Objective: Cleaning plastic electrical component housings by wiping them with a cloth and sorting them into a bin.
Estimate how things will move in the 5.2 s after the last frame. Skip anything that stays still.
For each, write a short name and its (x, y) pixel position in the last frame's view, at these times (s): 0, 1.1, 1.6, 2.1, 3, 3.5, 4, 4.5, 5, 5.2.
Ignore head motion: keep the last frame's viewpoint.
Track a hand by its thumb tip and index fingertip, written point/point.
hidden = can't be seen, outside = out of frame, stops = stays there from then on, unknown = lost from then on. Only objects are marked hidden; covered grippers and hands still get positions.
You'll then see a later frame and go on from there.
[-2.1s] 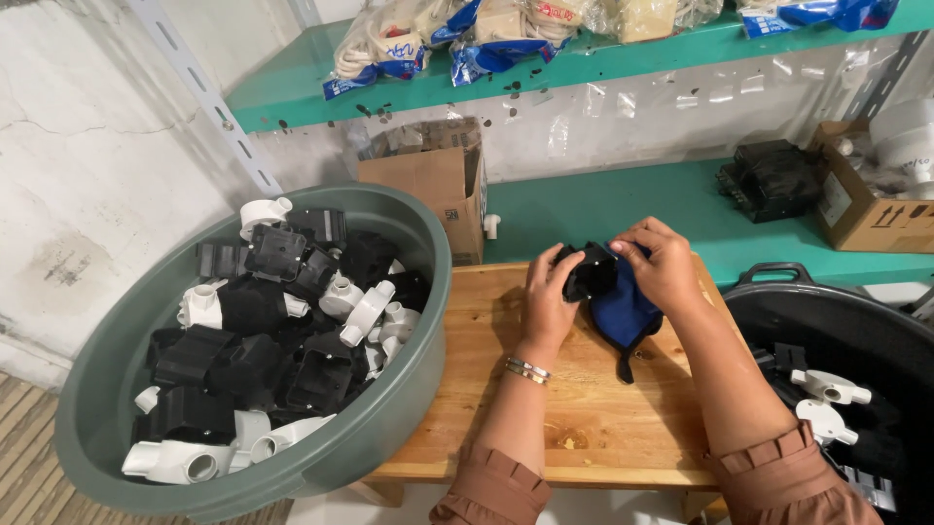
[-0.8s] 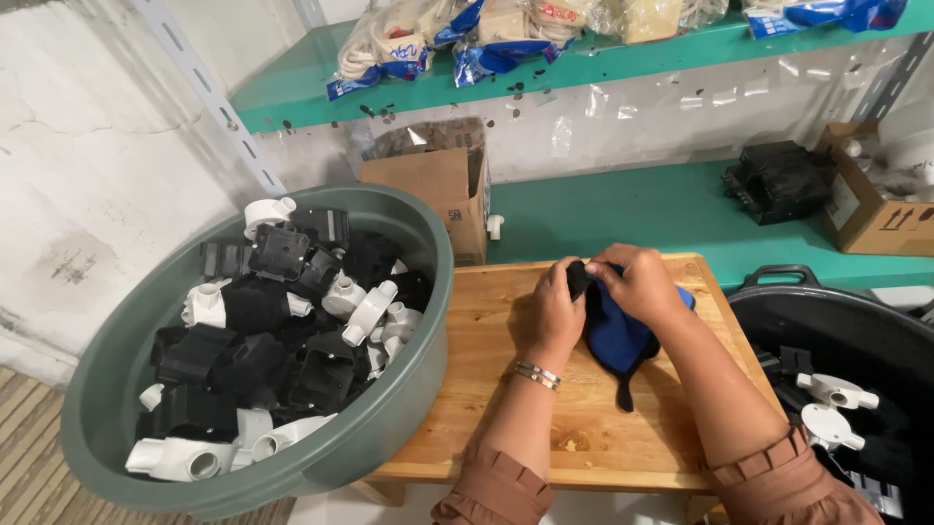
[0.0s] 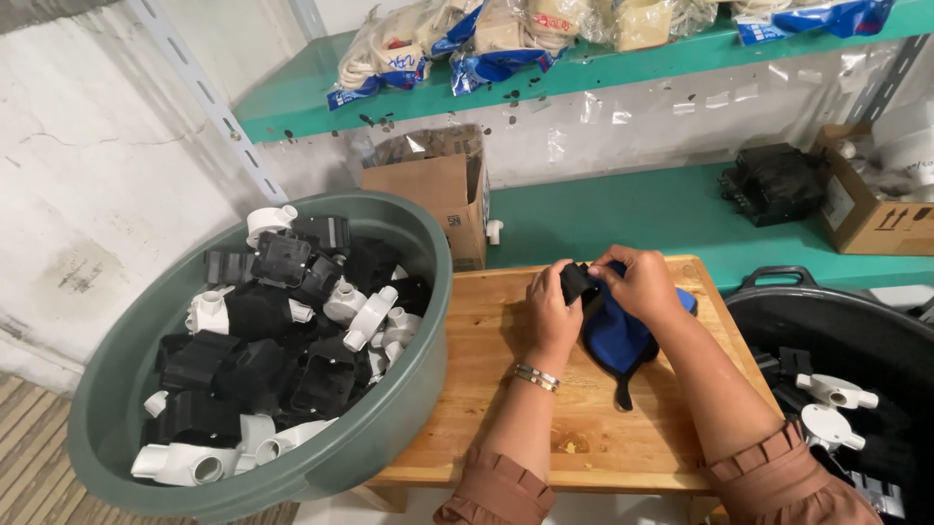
blue cloth with black trim: (620, 332) (614, 332) (612, 333) (627, 316) (643, 321) (618, 338) (610, 336) (613, 331) (617, 336) (602, 334)
left hand: (576, 290)/(569, 261) (570, 291)/(564, 261) (571, 294)/(567, 264) (558, 273)/(549, 255) (575, 283)/(570, 254) (568, 287)/(567, 265) (571, 295)/(576, 267) (580, 296)/(592, 273) (576, 295)/(578, 254) (565, 300)/(547, 250)
right hand: (594, 271)/(593, 266) (590, 269)/(591, 265) (586, 273)/(586, 269) (618, 250)/(620, 246) (620, 265)/(622, 258) (586, 275)/(585, 268) (595, 263)/(597, 259) (603, 256)/(606, 253) (591, 265)/(592, 258) (583, 279)/(571, 268)

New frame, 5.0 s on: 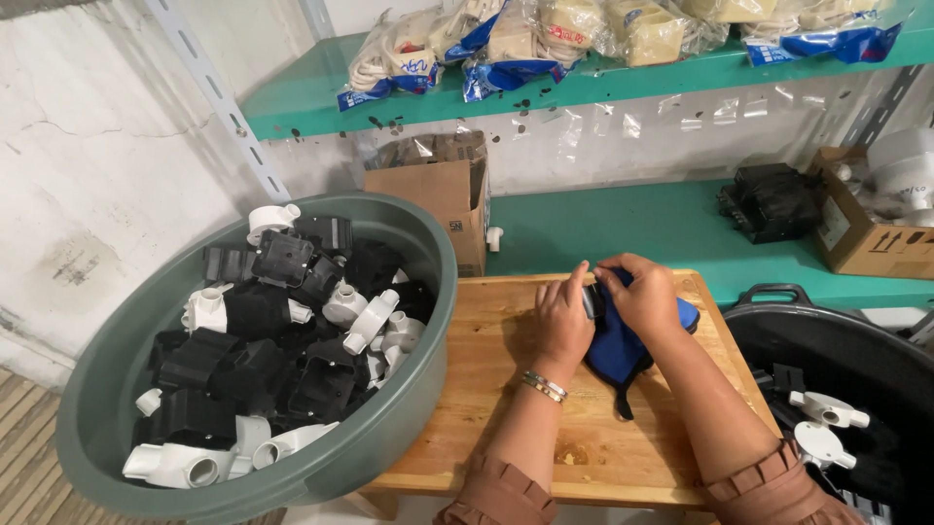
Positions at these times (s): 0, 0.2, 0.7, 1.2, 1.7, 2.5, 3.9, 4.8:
black plastic junction box: (591, 300) (572, 297) (567, 298) (560, 297) (571, 300) (555, 291) (552, 287) (548, 282)
blue cloth with black trim: (619, 346) (604, 342) (617, 344) (613, 349) (612, 343) (606, 323) (594, 318) (604, 330)
left hand: (579, 303)/(584, 262) (568, 308)/(553, 257) (556, 304)/(547, 258) (557, 307)/(537, 255) (566, 306)/(549, 255) (542, 274)/(532, 262) (537, 270)/(545, 281) (550, 262)/(546, 270)
right hand: (595, 274)/(596, 267) (587, 287)/(576, 276) (589, 302)/(578, 283) (586, 304)/(576, 291) (589, 294)/(580, 287) (607, 274)/(599, 260) (593, 273)/(584, 267) (598, 278)/(589, 272)

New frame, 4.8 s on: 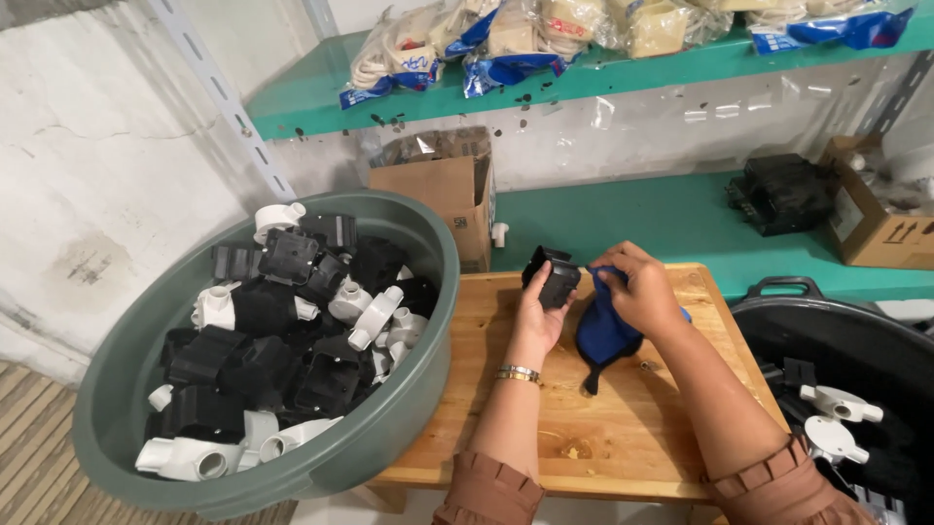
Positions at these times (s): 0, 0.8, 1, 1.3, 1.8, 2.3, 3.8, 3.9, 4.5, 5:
blue cloth with black trim: (607, 325) (595, 319) (592, 322) (592, 321) (591, 321) (589, 320) (586, 321) (589, 320) (586, 314) (586, 313)
left hand: (553, 258)/(549, 266) (576, 264)/(563, 266) (572, 262)/(560, 265) (570, 260)/(559, 263) (566, 261)/(560, 267) (554, 260)/(555, 265) (544, 258)/(544, 271) stops
right hand: (601, 273)/(592, 267) (579, 278)/(575, 266) (586, 279)/(582, 268) (582, 279)/(577, 271) (581, 278)/(572, 272) (581, 278)/(577, 276) (573, 293)/(570, 287) (584, 289)/(580, 283) (581, 277)/(576, 267) (579, 280)/(573, 270)

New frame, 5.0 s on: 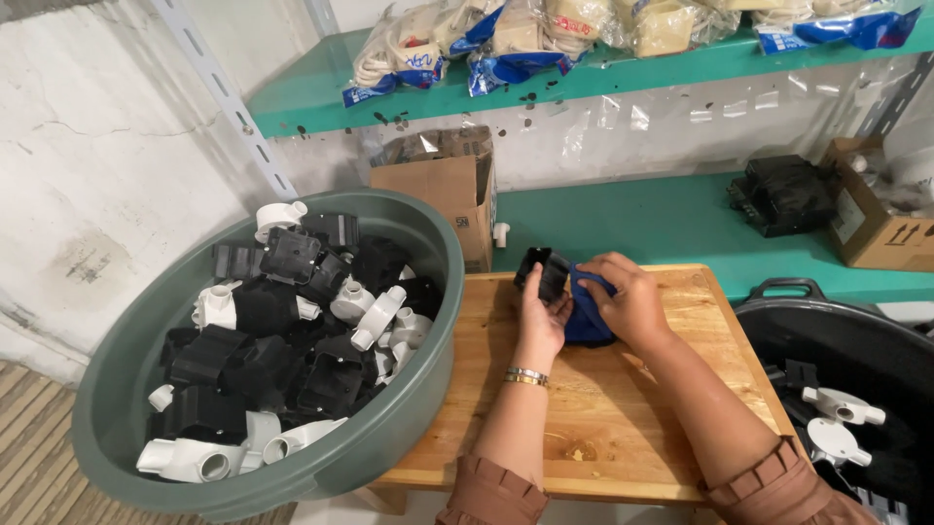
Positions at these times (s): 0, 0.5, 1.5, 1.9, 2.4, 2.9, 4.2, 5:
blue cloth with black trim: (588, 314) (589, 318) (586, 321) (591, 320) (590, 327) (592, 333) (591, 331) (590, 325)
left hand: (540, 259)/(546, 278) (550, 257)/(554, 275) (546, 257)/(550, 273) (566, 254)/(556, 264) (567, 257)/(557, 264) (559, 263)/(559, 274) (543, 255)/(551, 274) (535, 255)/(545, 268)

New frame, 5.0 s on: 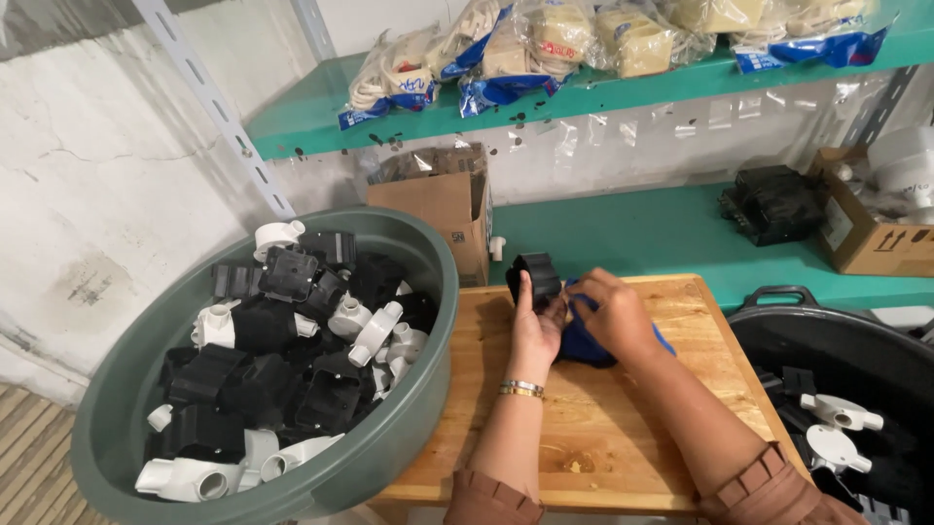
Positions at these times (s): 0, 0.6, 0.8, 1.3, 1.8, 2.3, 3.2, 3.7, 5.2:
black plastic junction box: (534, 281) (541, 287) (542, 287) (560, 296) (558, 298) (545, 294) (555, 300) (568, 298) hidden
blue cloth with black trim: (585, 335) (584, 339) (582, 340) (590, 336) (584, 334) (574, 342) (596, 339) (602, 344) hidden
left hand: (530, 267)/(540, 281) (527, 286)/(543, 280) (515, 274)/(553, 278) (551, 270)/(565, 285) (548, 277)/(564, 289) (524, 272)/(547, 277) (529, 279)/(554, 291) (544, 272)/(571, 293) (847, 487)/(834, 443)
right hand: (572, 301)/(567, 293) (571, 296)/(570, 288) (570, 300)/(571, 291) (583, 293)/(580, 285) (566, 301)/(561, 294) (557, 309)/(550, 301) (586, 287)/(584, 275) (577, 293)/(581, 276) (800, 385)/(807, 387)

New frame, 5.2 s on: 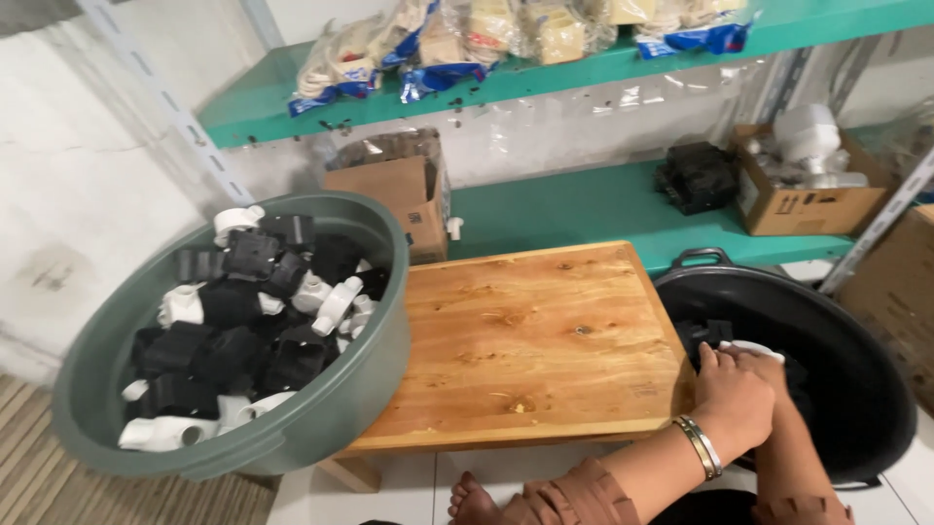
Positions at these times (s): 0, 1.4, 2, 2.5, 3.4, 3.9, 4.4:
blue cloth with black trim: hidden (409, 242) (411, 243) (414, 243) (550, 247) (559, 272) (553, 281)
black plastic junction box: (251, 255) (251, 255) (244, 240) (276, 246) (495, 221) (501, 256) (500, 260)
left hand: (756, 401)/(747, 369) (314, 275)/(313, 268) (270, 254)/(277, 257) (271, 242)/(283, 239) (488, 203)/(492, 219) (478, 250)/(489, 258) (482, 244)/(496, 252)
right hand: (727, 329)/(733, 330) (338, 273)/(322, 265) (325, 258)/(317, 242) (325, 251)/(314, 236) (531, 200)/(542, 177) (555, 214)/(547, 217) (545, 244)/(531, 228)

